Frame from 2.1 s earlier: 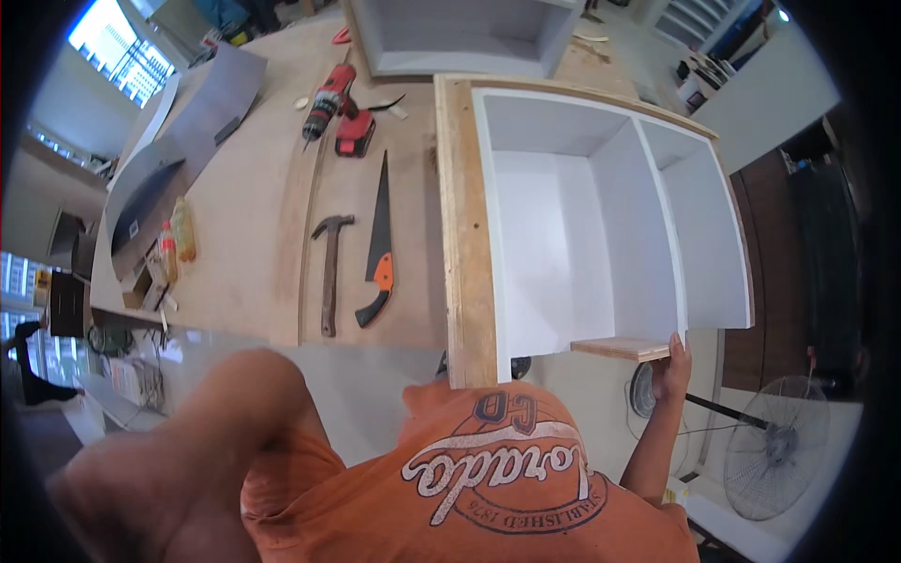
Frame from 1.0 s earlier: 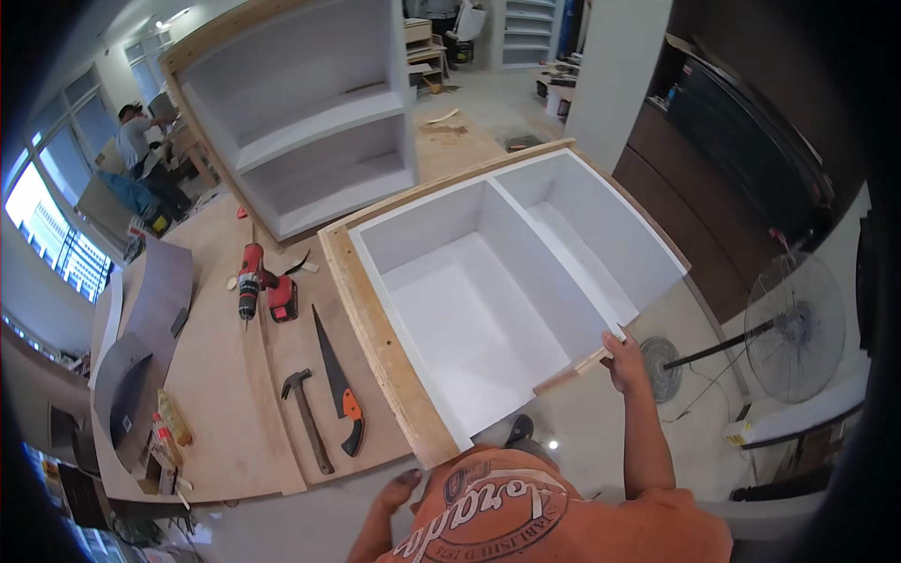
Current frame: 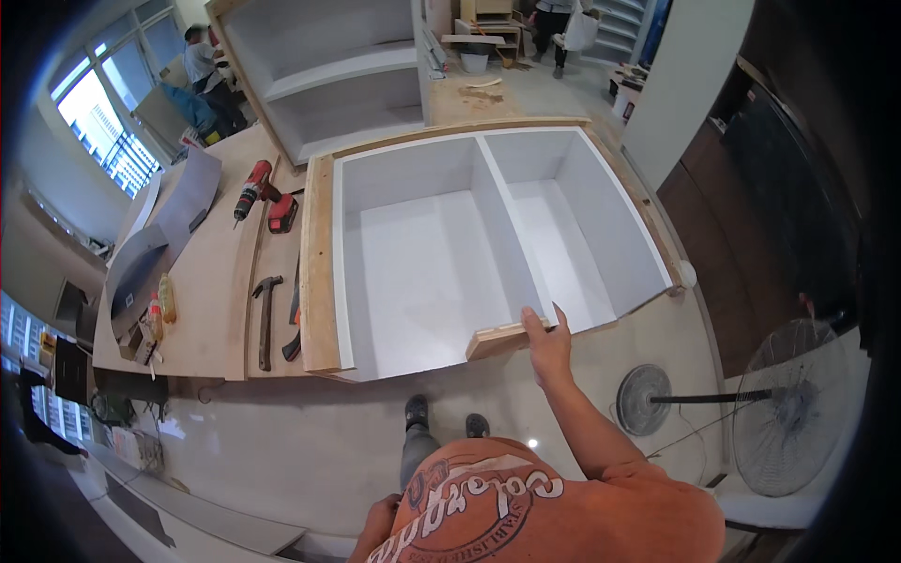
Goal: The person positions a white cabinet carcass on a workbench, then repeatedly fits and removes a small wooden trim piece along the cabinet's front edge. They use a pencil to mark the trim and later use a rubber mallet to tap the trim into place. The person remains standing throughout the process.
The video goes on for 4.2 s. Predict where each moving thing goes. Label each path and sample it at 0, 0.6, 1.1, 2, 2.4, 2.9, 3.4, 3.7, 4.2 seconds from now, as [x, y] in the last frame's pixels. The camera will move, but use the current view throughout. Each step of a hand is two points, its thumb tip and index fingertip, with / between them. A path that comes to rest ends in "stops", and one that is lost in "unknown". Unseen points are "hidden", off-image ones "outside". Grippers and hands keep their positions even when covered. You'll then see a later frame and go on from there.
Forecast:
left hand: [405, 507]/[402, 501] [388, 475]/[387, 470] [375, 448]/[378, 439] [471, 362]/[464, 357] [476, 364]/[467, 357] [471, 363]/[462, 355] [471, 363]/[461, 354] [471, 363]/[462, 354] [477, 363]/[473, 352]
right hand: [524, 310]/[542, 303] [526, 307]/[547, 300] [539, 305]/[561, 305] [531, 307]/[550, 304] [537, 307]/[558, 307] [528, 309]/[546, 306] stops

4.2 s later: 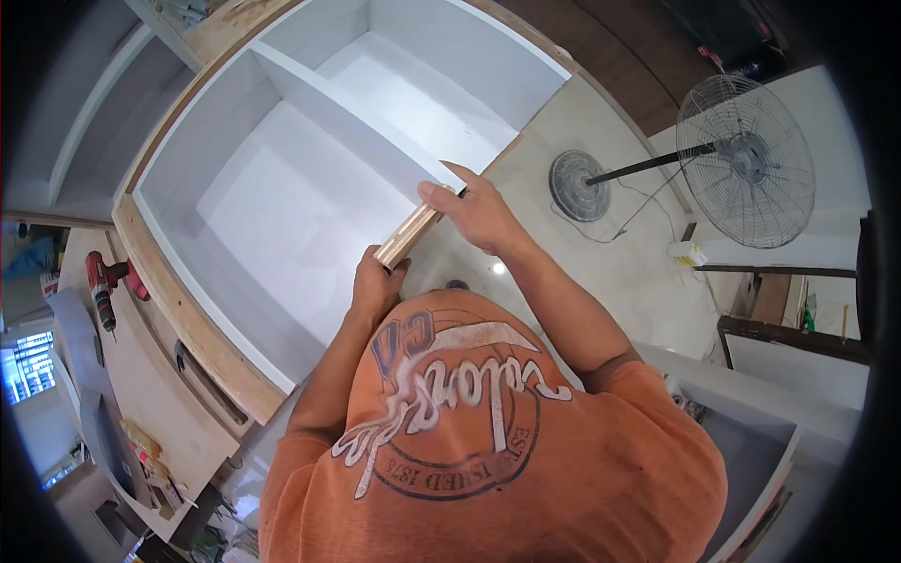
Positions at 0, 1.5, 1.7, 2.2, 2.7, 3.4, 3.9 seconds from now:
small plywood block: [411, 234] [387, 233] [386, 232] [390, 234] [394, 235] [401, 232] [402, 231]
right hand: [421, 188]/[438, 171] [416, 259]/[423, 224] [418, 261]/[424, 222] [420, 263]/[425, 223] [445, 240]/[450, 217] [406, 223]/[446, 178] [412, 219]/[442, 175]

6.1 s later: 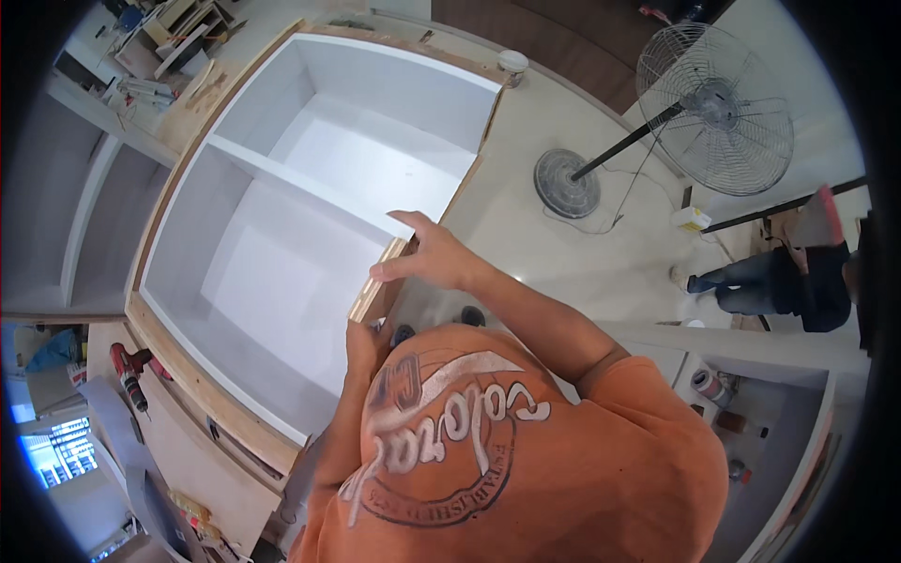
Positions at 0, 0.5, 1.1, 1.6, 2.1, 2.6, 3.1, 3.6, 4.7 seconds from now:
small plywood block: [380, 284] [381, 285] [392, 280] [404, 272] [403, 259] [394, 276] [394, 276] [390, 278] [381, 277]
pencil: hidden [363, 363] [379, 321] [388, 313] [309, 441] outside outside [323, 359] [378, 319]
left hand: [387, 318]/[378, 300] [352, 335]/[351, 325] [394, 317]/[381, 309] [395, 312]/[384, 303] [350, 454]/[385, 440] outside outside [345, 350]/[347, 337] [387, 311]/[378, 305]
right hand: [379, 271]/[397, 218] [377, 276]/[397, 219] [383, 269]/[398, 217] [394, 262]/[402, 212] [400, 251]/[400, 206] [398, 247]/[400, 204] [398, 247]/[396, 206] [388, 262]/[397, 212] [408, 254]/[382, 242]

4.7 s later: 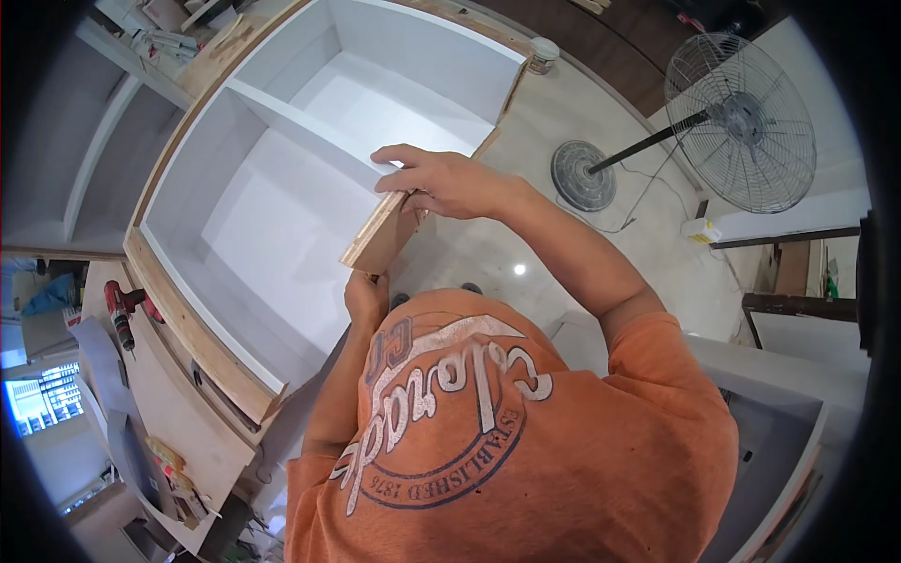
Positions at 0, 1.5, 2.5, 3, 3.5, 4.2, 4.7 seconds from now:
small plywood block: [381, 234] [385, 236] [393, 235] [408, 222] [395, 228] [396, 228] [404, 217]
left hand: [385, 272]/[376, 265] [386, 272]/[379, 265] [387, 272]/[382, 261] [393, 271]/[387, 268] [391, 292]/[384, 290] [368, 378]/[365, 377] [348, 425]/[346, 425]
right hand: [411, 209]/[386, 194] [383, 228]/[413, 166] [387, 207]/[416, 179] [405, 192]/[414, 176] [403, 188]/[411, 174] [410, 177]/[414, 170] [427, 165]/[431, 153]

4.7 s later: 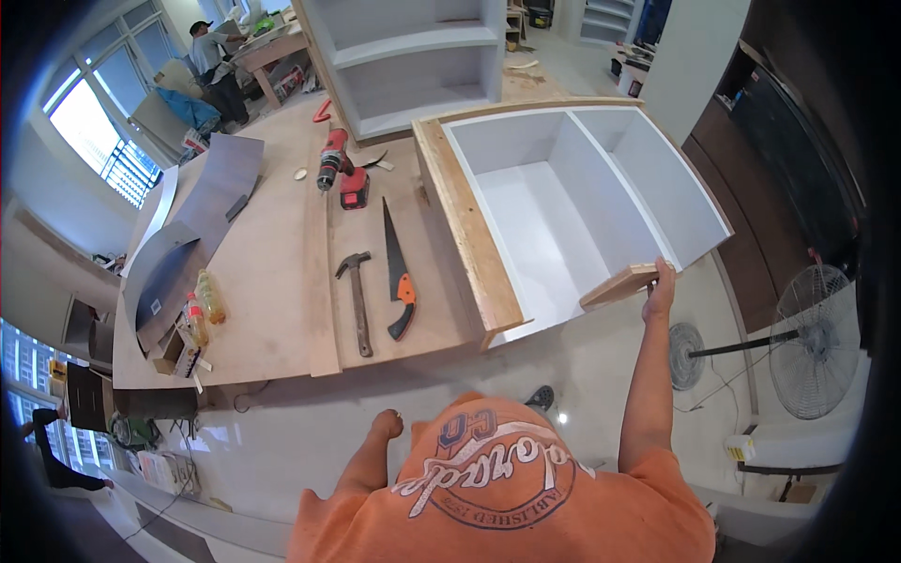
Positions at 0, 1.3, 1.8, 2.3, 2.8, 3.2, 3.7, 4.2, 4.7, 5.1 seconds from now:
left hand: [403, 421]/[398, 421] [406, 399]/[401, 399] [415, 404]/[408, 403] [415, 406]/[407, 406] [416, 408]/[407, 407] [414, 410]/[406, 409] [411, 406]/[402, 404] stops

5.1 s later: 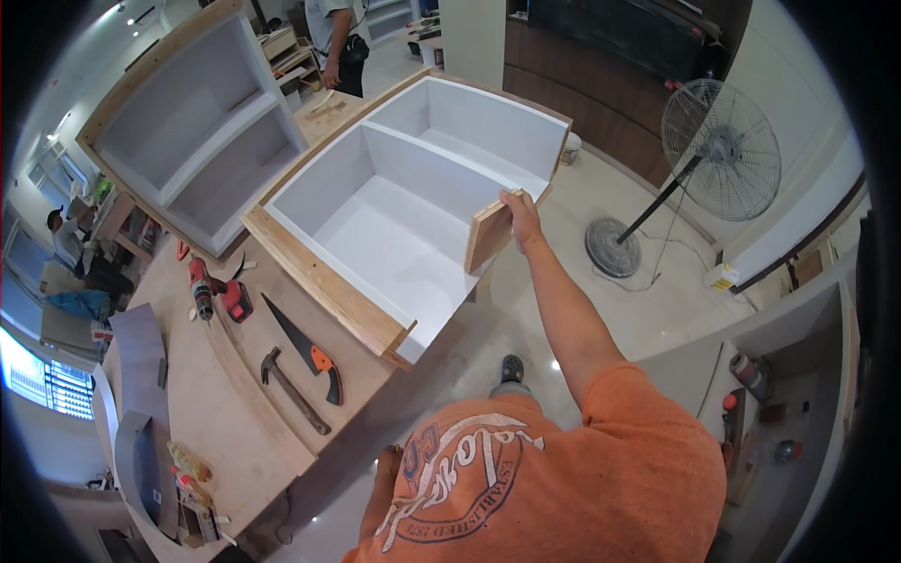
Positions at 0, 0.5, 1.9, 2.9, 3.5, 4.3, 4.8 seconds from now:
small plywood block: [490, 235] [491, 236] [488, 237] [457, 259] stops
left hand: [404, 445]/[399, 448] [408, 444]/[401, 448] [461, 304]/[450, 298] [468, 284]/[462, 285] [466, 290]/[462, 294] [468, 287]/[460, 284] [465, 290]/[458, 288]
right hand: [504, 192]/[504, 190] [505, 192]/[503, 192] [495, 199]/[501, 203] [508, 260]/[509, 247] stops

